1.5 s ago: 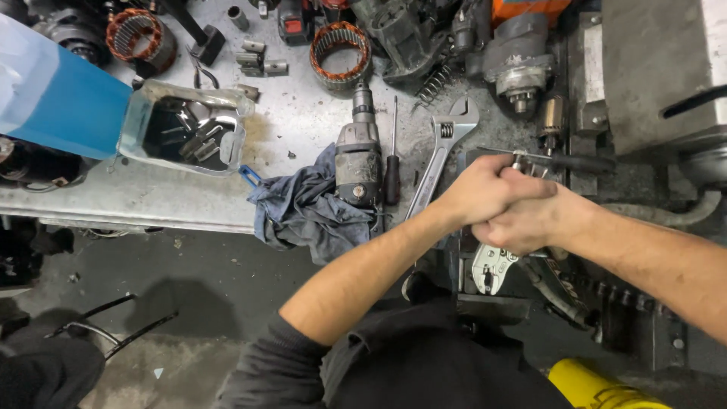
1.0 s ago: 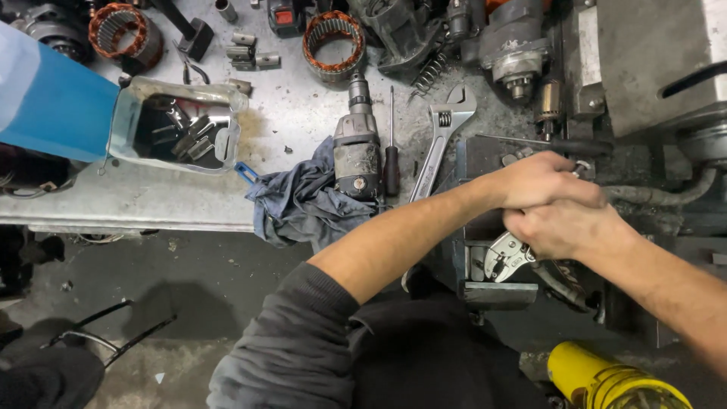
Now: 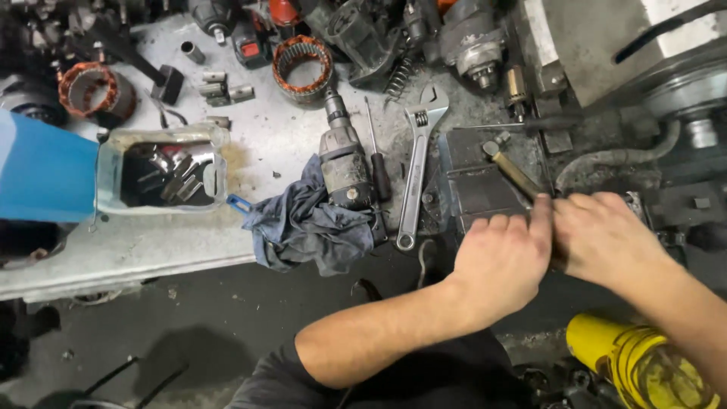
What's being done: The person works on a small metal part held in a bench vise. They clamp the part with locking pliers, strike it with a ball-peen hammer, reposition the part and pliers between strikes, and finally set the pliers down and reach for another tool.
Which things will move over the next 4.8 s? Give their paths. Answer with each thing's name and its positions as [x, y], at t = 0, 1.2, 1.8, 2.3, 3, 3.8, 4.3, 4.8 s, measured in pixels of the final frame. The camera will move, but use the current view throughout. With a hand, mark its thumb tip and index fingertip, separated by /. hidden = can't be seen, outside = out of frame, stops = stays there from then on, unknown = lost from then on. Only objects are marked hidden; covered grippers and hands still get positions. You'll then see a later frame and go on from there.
silver locking pliers: hidden [547, 261] [515, 286] [469, 301] [464, 282] [454, 249] [450, 229] [443, 231]
ball-peen hammer with wooden handle: [518, 177] [518, 177] [518, 177] [518, 177] [518, 177] [518, 177] [558, 183] [535, 177]
left hand: [523, 259]/[536, 195] [588, 292]/[603, 286] [535, 334]/[544, 335] [467, 310]/[468, 308] [464, 282]/[463, 300] [441, 279]/[451, 259] [420, 239]/[429, 210] [415, 237]/[421, 213]
right hand: [562, 245]/[552, 210] [550, 327]/[564, 327] [487, 349]/[492, 356] [438, 338]/[428, 326] [498, 307]/[501, 291] [545, 230]/[552, 210] [540, 210]/[554, 188] [534, 203]/[540, 183]

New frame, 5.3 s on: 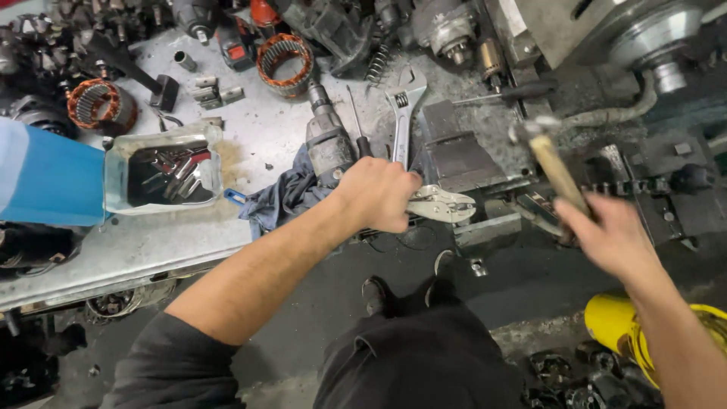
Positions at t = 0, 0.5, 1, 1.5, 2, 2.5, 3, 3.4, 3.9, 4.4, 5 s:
ball-peen hammer with wooden handle: [558, 176] [552, 252] [534, 234] [577, 239] [520, 258] [604, 246] [519, 247] [515, 255] [539, 248] [565, 206] [515, 160]
right hand: [554, 209]/[557, 212] [553, 287]/[564, 263] [549, 270]/[578, 272] [551, 275]/[570, 264] [540, 291]/[566, 286] [577, 293]/[595, 280] [546, 279]/[559, 259] [544, 282]/[555, 262] [553, 278]/[571, 271] [569, 241]/[600, 248] [526, 155]/[537, 137]

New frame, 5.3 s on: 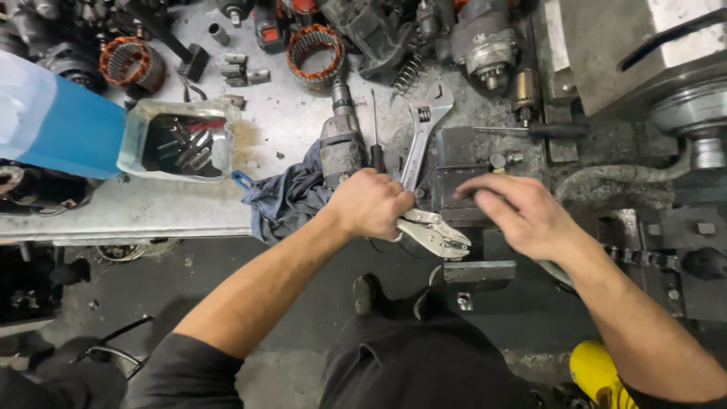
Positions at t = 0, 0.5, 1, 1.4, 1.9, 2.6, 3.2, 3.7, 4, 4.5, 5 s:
silver locking pliers: [417, 226] [416, 220] [400, 225] [411, 233] [424, 210] [469, 198] [470, 190] [472, 182] [493, 194] [522, 245] [496, 279]
left hand: [393, 223]/[392, 205] [395, 214]/[399, 189] [342, 206]/[313, 193] [365, 172]/[360, 170] [400, 140]/[402, 142] [506, 125]/[492, 135] [503, 203]/[458, 179] [488, 200]/[443, 188] [491, 207]/[465, 191] [505, 266]/[509, 235] [452, 270]/[436, 256]
right hand: [482, 197]/[465, 190] [454, 178]/[448, 169] [332, 185]/[341, 216] [340, 200]/[343, 210] [381, 157]/[376, 162] [470, 125]/[460, 132] [497, 165]/[433, 150] [465, 171]/[456, 166] [498, 190]/[481, 169] [548, 238]/[555, 223] [505, 326]/[537, 301]

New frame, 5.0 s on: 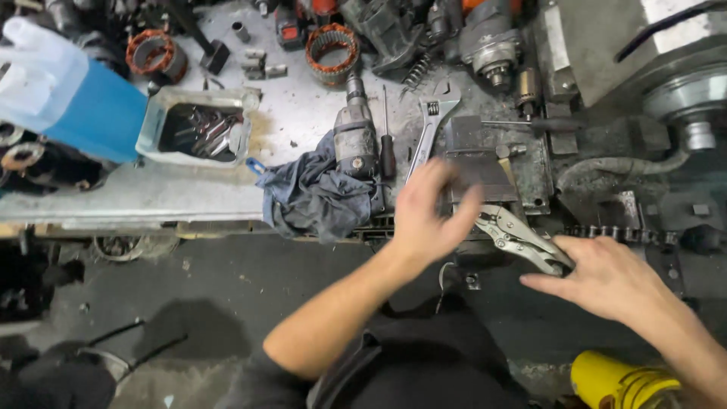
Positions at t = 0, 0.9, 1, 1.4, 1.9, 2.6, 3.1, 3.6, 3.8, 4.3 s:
silver locking pliers: [520, 240] [473, 240] [465, 238] [440, 227] [427, 204] [439, 186] stops
ball-peen hammer with wooden handle: [508, 176] [508, 176] [508, 176] [510, 171] [519, 169] [574, 239] [568, 230] [547, 217] [529, 225] [528, 219]
left hand: [487, 212]/[471, 199] [473, 236]/[483, 262] [470, 231]/[475, 257] [439, 260]/[429, 232] [411, 216]/[407, 197] [420, 176]/[417, 175] stops
right hand: [530, 282]/[561, 261] [505, 287]/[509, 283] [531, 258]/[534, 251] [518, 208]/[547, 192] [517, 199]/[530, 194] [581, 276]/[595, 243] [555, 265]/[584, 237] [535, 237]/[554, 221] [541, 258]/[569, 260] [535, 252]/[566, 267]

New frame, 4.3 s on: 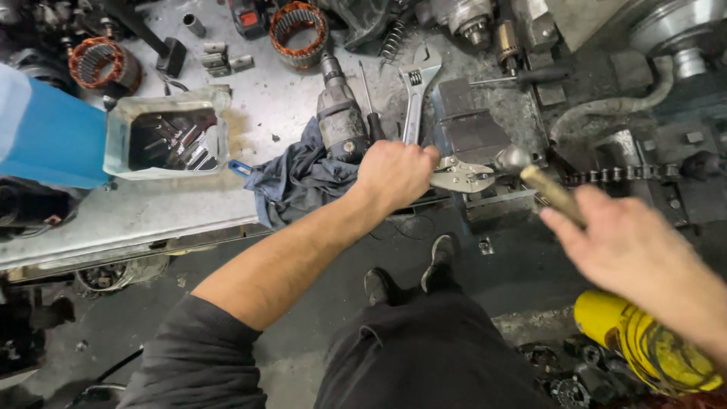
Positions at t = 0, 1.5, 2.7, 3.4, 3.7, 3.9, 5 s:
silver locking pliers: [444, 174] [441, 176] [371, 235] [374, 264] [382, 265] [393, 275] [516, 220]
ball-peen hammer with wooden handle: [550, 193] [547, 199] [555, 206] [652, 185] [552, 199] [590, 117] [554, 129]
left hand: [423, 167]/[419, 166] [420, 176]/[419, 168] [376, 253]/[370, 252] [378, 284]/[373, 285] [387, 284]/[384, 286] [401, 278]/[401, 277] [525, 229]/[520, 221]
right hand: [552, 223]/[586, 233] [549, 236]/[575, 237] [557, 227]/[570, 234] [588, 219]/[595, 206] [547, 223]/[568, 229] [576, 147]/[607, 155] [525, 269]/[496, 252]

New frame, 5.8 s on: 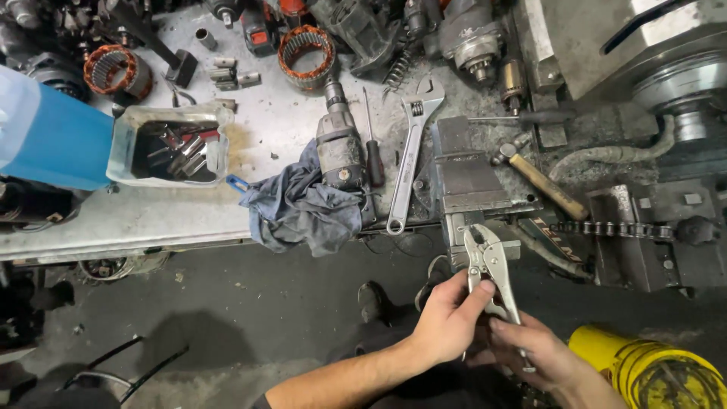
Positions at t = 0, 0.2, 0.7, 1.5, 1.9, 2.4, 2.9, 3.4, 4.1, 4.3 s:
silver locking pliers: [491, 276] [490, 279] [479, 273] [532, 265] [539, 247] [531, 237] [528, 232] [525, 237] [532, 242] [535, 242]
left hand: [489, 286]/[497, 284] [487, 285]/[492, 285] [474, 272]/[481, 282] [539, 283]/[543, 283] [556, 268]/[558, 263] [555, 253]/[558, 254] [552, 248]/[554, 247] [563, 250]/[555, 238] [553, 222]/[560, 240] [554, 223]/[568, 238]
right hand: [500, 324]/[476, 316] [489, 321]/[467, 315] [475, 308]/[456, 303] [576, 295]/[539, 290] [586, 261]/[554, 273] [576, 244]/[563, 270] [583, 240]/[561, 265] [585, 258]/[576, 281] [618, 294]/[585, 296] [625, 291]/[593, 292]

